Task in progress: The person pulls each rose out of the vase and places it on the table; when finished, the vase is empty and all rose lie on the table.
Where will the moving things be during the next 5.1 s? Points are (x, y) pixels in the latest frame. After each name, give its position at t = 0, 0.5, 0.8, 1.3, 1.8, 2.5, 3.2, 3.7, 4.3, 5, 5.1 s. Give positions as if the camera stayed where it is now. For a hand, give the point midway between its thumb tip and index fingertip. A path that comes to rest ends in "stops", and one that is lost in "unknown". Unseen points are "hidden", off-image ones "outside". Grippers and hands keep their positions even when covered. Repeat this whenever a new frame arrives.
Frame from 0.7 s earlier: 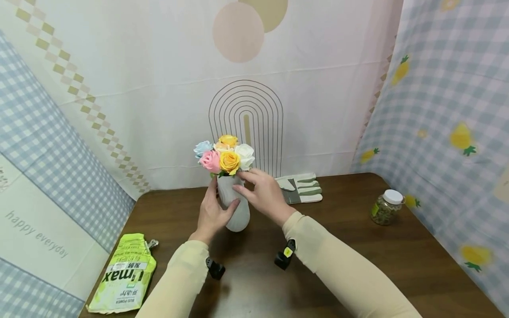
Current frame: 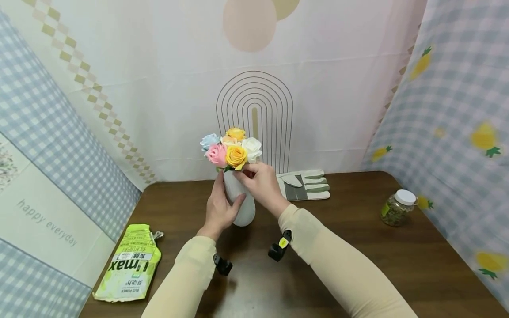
yellow rose: (236, 157) (235, 150) (249, 144) (273, 126) (315, 117) (372, 112) (339, 157) (352, 193) (355, 203) stops
right hand: (237, 173) (237, 163) (244, 158) (262, 139) (295, 129) (347, 124) (345, 171) (356, 207) (359, 219) stops

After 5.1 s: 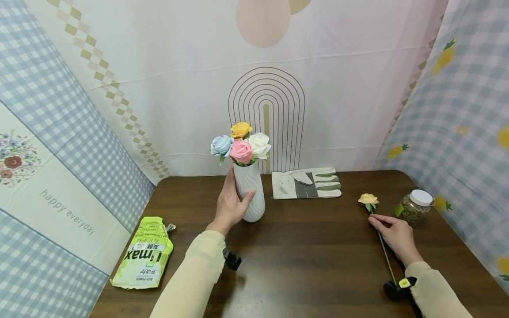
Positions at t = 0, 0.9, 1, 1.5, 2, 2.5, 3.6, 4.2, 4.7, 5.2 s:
pink rose: (241, 152) (241, 152) (241, 152) (241, 152) (240, 152) (244, 146) (283, 135) (293, 134) (292, 133) (316, 126)
right hand: (373, 217) (291, 185) (278, 181) (250, 170) (246, 171) (247, 161) (267, 145) (276, 143) (275, 141) (293, 135)

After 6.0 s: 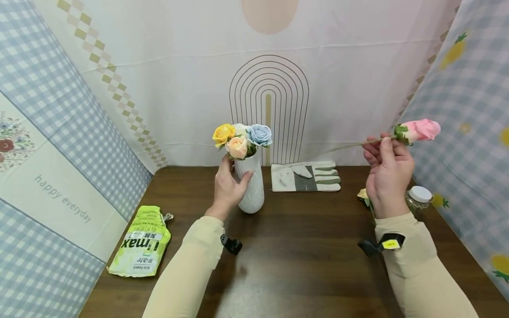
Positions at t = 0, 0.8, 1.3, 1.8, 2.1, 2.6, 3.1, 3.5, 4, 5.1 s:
pink rose: (421, 131) (356, 163) (348, 185) stops
light blue rose: (259, 135) (259, 135) (259, 135) (259, 135) (259, 135) (259, 135) (259, 135) (259, 135) (259, 135) (271, 127)
right hand: (383, 136) (360, 182) (354, 202) (356, 209) (356, 211) (357, 211) (356, 210) (356, 202) (307, 171) (256, 153)

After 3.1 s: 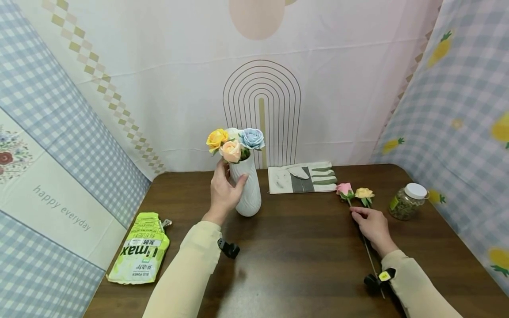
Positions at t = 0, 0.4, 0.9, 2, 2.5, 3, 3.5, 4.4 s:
light blue rose: (251, 139) (251, 139) (251, 139) (252, 136) (251, 138) (278, 114) (286, 118) (337, 115)
right hand: (353, 210) (352, 201) (301, 172) (250, 156) (248, 149) (263, 131) (266, 136) (309, 128)

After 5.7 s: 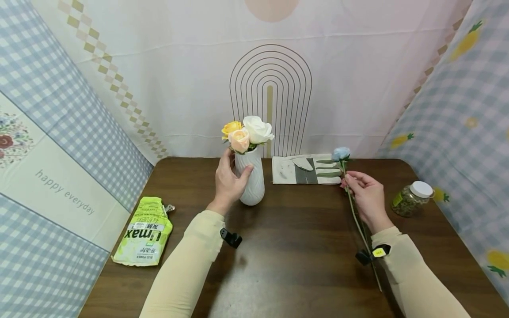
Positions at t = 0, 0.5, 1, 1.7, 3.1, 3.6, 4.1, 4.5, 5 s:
light blue rose: (341, 155) (342, 182) (340, 184) (336, 187) hidden (339, 186) stops
right hand: (348, 174) (345, 200) (344, 204) (342, 207) (307, 174) (256, 163) (246, 154) (242, 158) (239, 152)

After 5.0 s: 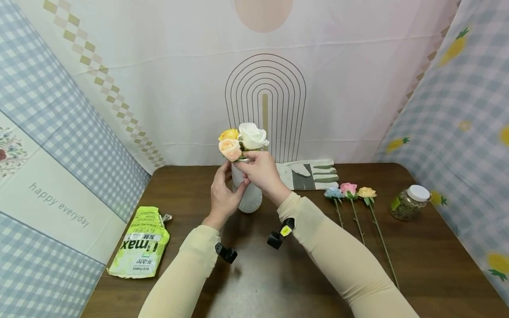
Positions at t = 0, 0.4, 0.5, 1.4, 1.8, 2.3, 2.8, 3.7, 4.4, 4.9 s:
peach rose: (230, 149) (231, 141) (231, 141) (244, 139) (260, 132) (282, 127) (321, 117) (361, 148) (321, 178) (320, 190)
right hand: (235, 159) (236, 153) (237, 153) (244, 155) (252, 150) (266, 141) (297, 129) (345, 164) (324, 196) (322, 209)

